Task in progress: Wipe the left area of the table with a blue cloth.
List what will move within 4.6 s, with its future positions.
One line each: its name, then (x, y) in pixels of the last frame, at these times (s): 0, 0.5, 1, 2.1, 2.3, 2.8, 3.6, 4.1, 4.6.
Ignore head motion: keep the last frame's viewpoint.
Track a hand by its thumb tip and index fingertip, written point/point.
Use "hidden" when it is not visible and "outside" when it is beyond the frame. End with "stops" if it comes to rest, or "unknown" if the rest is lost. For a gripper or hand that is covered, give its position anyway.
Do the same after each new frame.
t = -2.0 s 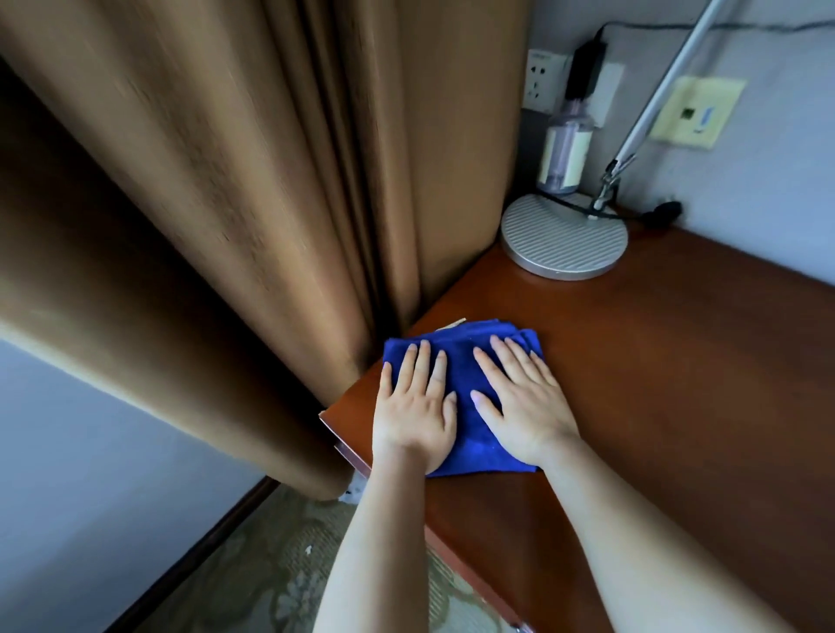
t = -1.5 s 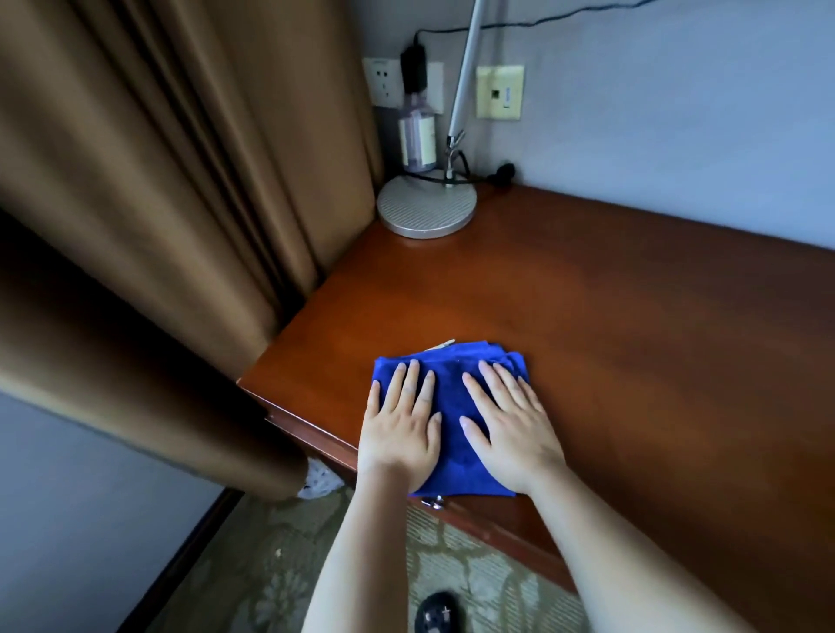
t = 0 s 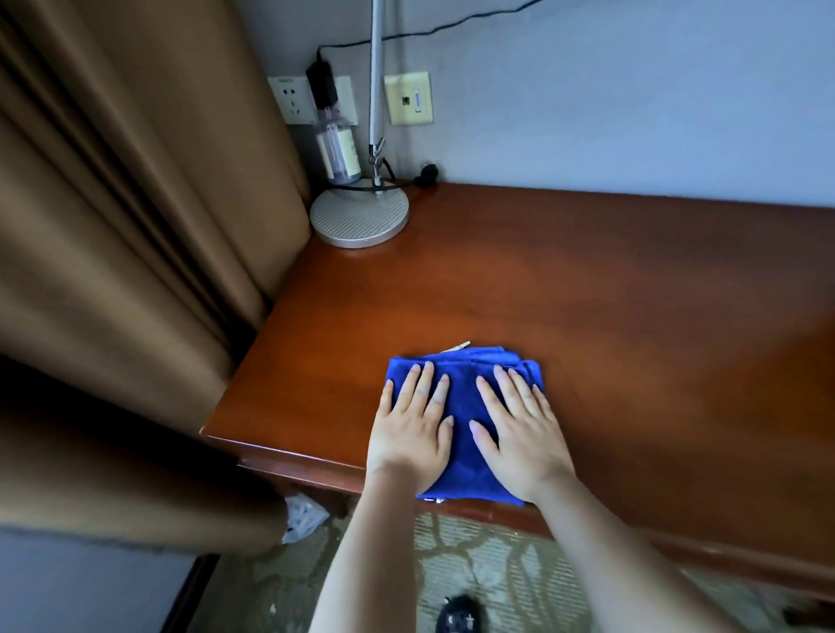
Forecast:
folded blue cloth: (463, 423) (462, 344) (459, 278) (450, 319) (457, 294) (456, 331) (482, 263) (460, 307) (455, 328)
left hand: (450, 414)/(445, 364) (453, 330)/(449, 298) (449, 266)/(447, 241) (438, 303)/(438, 274) (445, 280)/(446, 254) (444, 314)/(447, 283) (471, 251)/(473, 227) (450, 296)/(451, 266) (444, 312)/(446, 281)
right hand: (476, 419)/(480, 374) (472, 336)/(476, 301) (468, 265)/(471, 243) (456, 309)/(468, 280) (460, 283)/(474, 257) (456, 330)/(479, 311) (481, 252)/(495, 239) (457, 299)/(477, 277) (456, 327)/(475, 315)

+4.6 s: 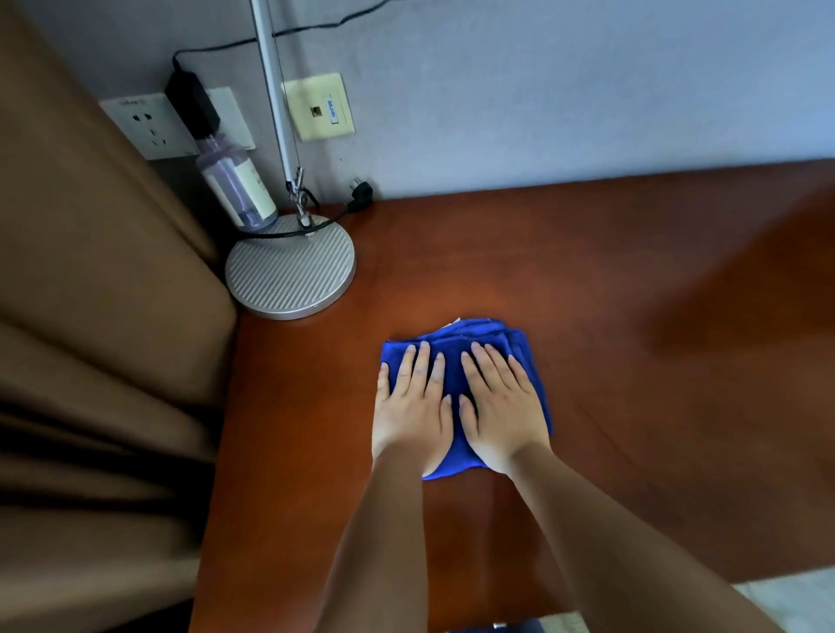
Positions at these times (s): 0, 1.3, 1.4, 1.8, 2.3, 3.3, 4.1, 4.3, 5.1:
folded blue cloth: (461, 397) (461, 368) (457, 346) (436, 269) (432, 244) (435, 255) (438, 291) (439, 308) (421, 227)
left hand: (446, 386)/(436, 343) (443, 351)/(432, 313) (438, 330)/(428, 297) (419, 258)/(409, 230) (416, 237)/(402, 212) (418, 246)/(407, 218) (423, 281)/(408, 253) (423, 298)/(409, 266) (406, 218)/(395, 191)
right hand: (462, 397)/(472, 367) (464, 366)/(464, 325) (460, 342)/(459, 304) (440, 259)/(437, 233) (433, 233)/(430, 210) (438, 246)/(434, 220) (439, 285)/(436, 255) (438, 307)/(441, 283) (422, 214)/(417, 193)

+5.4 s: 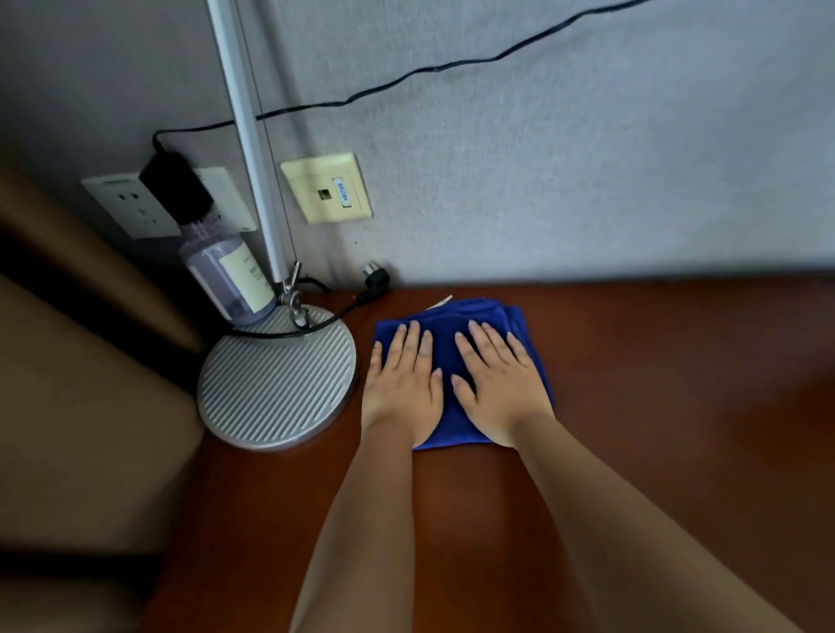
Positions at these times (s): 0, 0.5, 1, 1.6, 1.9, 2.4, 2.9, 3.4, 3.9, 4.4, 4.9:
folded blue cloth: (455, 375) (465, 493) (460, 373) (462, 363) (477, 474) (489, 533) (497, 364) (499, 325) (540, 476) outside (584, 475)
left hand: (436, 363)/(423, 323) (445, 488)/(433, 416) (441, 359)/(431, 318) (444, 354)/(430, 314) (455, 458)/(440, 403) (471, 519)/(458, 446) (480, 350)/(470, 310) (483, 312)/(472, 278) (521, 463)/(501, 407) outside/(555, 551) (563, 452)/(548, 397)
right hand: (458, 374)/(458, 327) (463, 496)/(474, 439) (459, 370)/(462, 323) (464, 362)/(463, 318) (478, 484)/(481, 412) (491, 544)/(494, 455) (499, 361)/(497, 317) (505, 318)/(499, 281) (554, 492)/(536, 411) outside/(593, 576) (600, 484)/(580, 405)

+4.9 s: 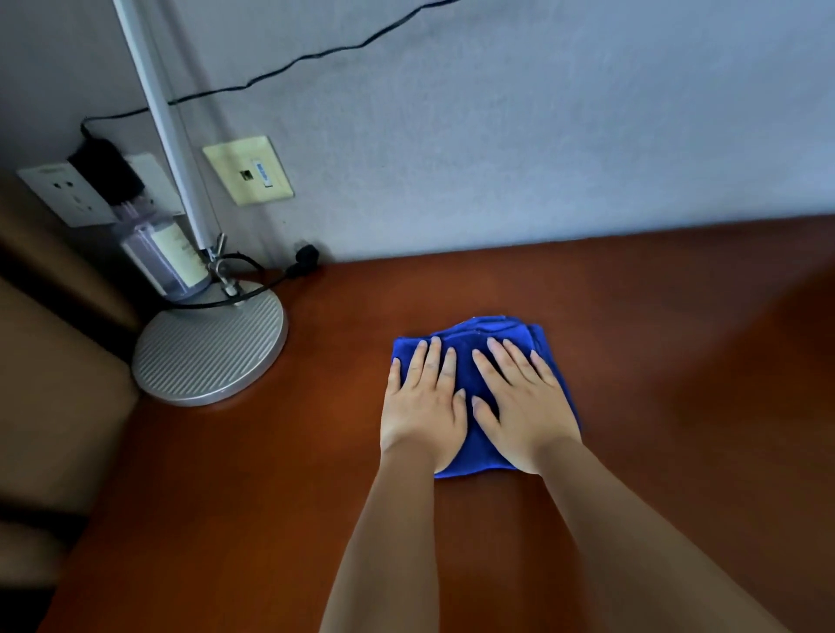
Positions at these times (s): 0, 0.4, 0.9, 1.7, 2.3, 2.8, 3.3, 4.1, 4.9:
folded blue cloth: (476, 395) (469, 302) (467, 288) (508, 472) (491, 386) (472, 304) (494, 404) (516, 456) (488, 352)
left hand: (459, 379)/(448, 336) (455, 289)/(444, 258) (453, 275)/(443, 247) (489, 456)/(476, 403) (475, 370)/(466, 330) (460, 292)/(452, 263) (479, 392)/(466, 349) (497, 438)/(486, 388) (472, 342)/(461, 308)
right hand: (479, 393)/(475, 341) (471, 291)/(467, 261) (464, 279)/(468, 247) (520, 485)/(506, 407) (496, 382)/(488, 333) (470, 296)/(470, 261) (492, 397)/(492, 349) (523, 462)/(510, 395) (485, 347)/(484, 308)

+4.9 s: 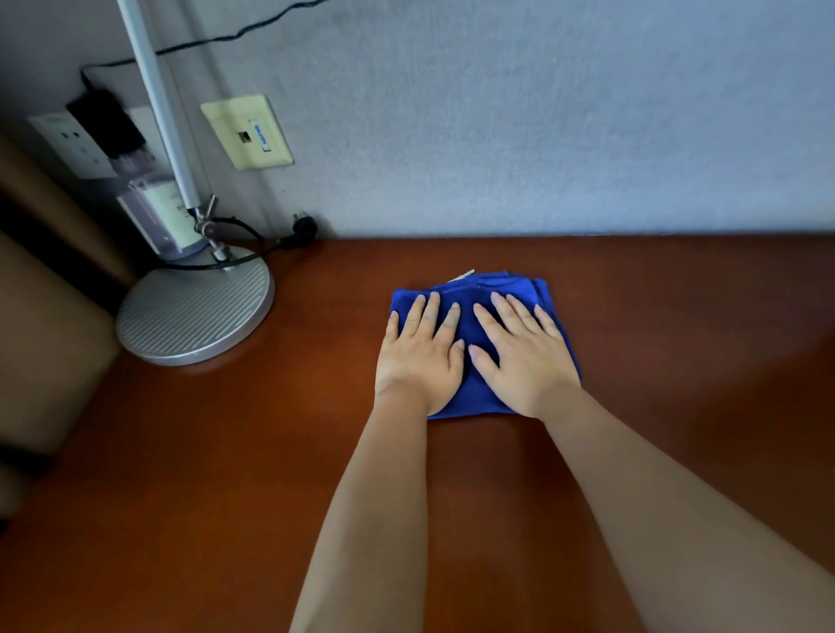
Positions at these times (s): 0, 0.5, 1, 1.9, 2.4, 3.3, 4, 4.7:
folded blue cloth: (475, 346) (482, 534) (482, 580) (458, 497) outside (426, 427) (365, 617) outside
left hand: (458, 333)/(452, 295) (463, 514)/(457, 446) (462, 554)/(460, 477) (441, 480)/(436, 417) outside/(428, 570) (411, 408)/(410, 357) (345, 602)/(341, 517) (347, 612)/(355, 526)
right hand: (471, 340)/(477, 298) (479, 544)/(490, 453) (483, 605)/(492, 490) (458, 516)/(466, 422) outside/(461, 581) (420, 431)/(434, 366) outside/(373, 524) outside/(388, 543)

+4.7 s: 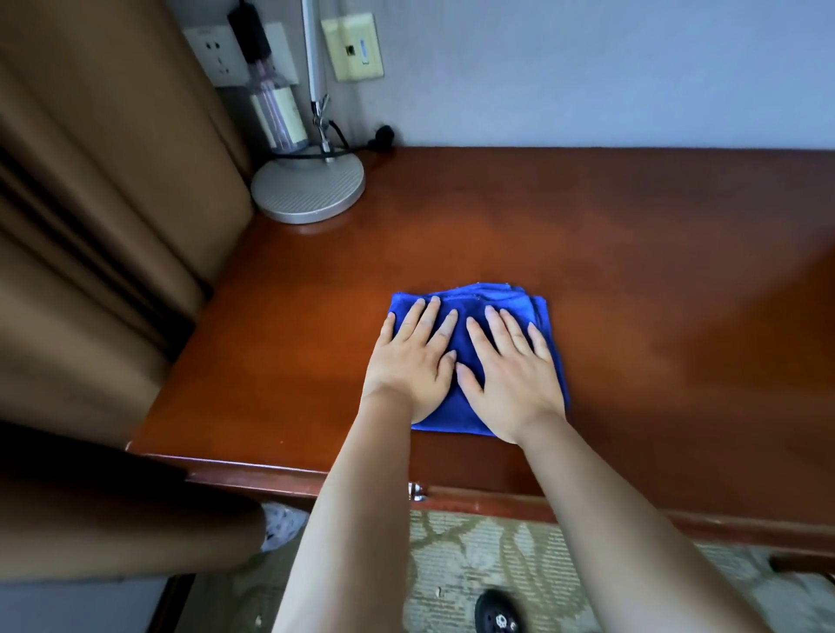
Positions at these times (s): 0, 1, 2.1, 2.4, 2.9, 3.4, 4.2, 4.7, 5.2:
folded blue cloth: (467, 359) (456, 356) (520, 313) (525, 254) (525, 212) (570, 281) (599, 267) (575, 187) (573, 190)
left hand: (449, 344)/(451, 301) (438, 341)/(440, 299) (510, 295)/(502, 259) (513, 242)/(508, 212) (515, 200)/(508, 176) (556, 270)/(545, 236) (588, 253)/(581, 221) (568, 173)/(562, 151) (564, 180)/(556, 158)
right hand: (462, 359)/(472, 314) (449, 353)/(463, 307) (535, 303)/(528, 267) (540, 239)/(531, 215) (529, 203)/(530, 174) (588, 270)/(576, 241) (616, 256)/(610, 225) (579, 175)/(584, 150) (578, 180)/(582, 156)

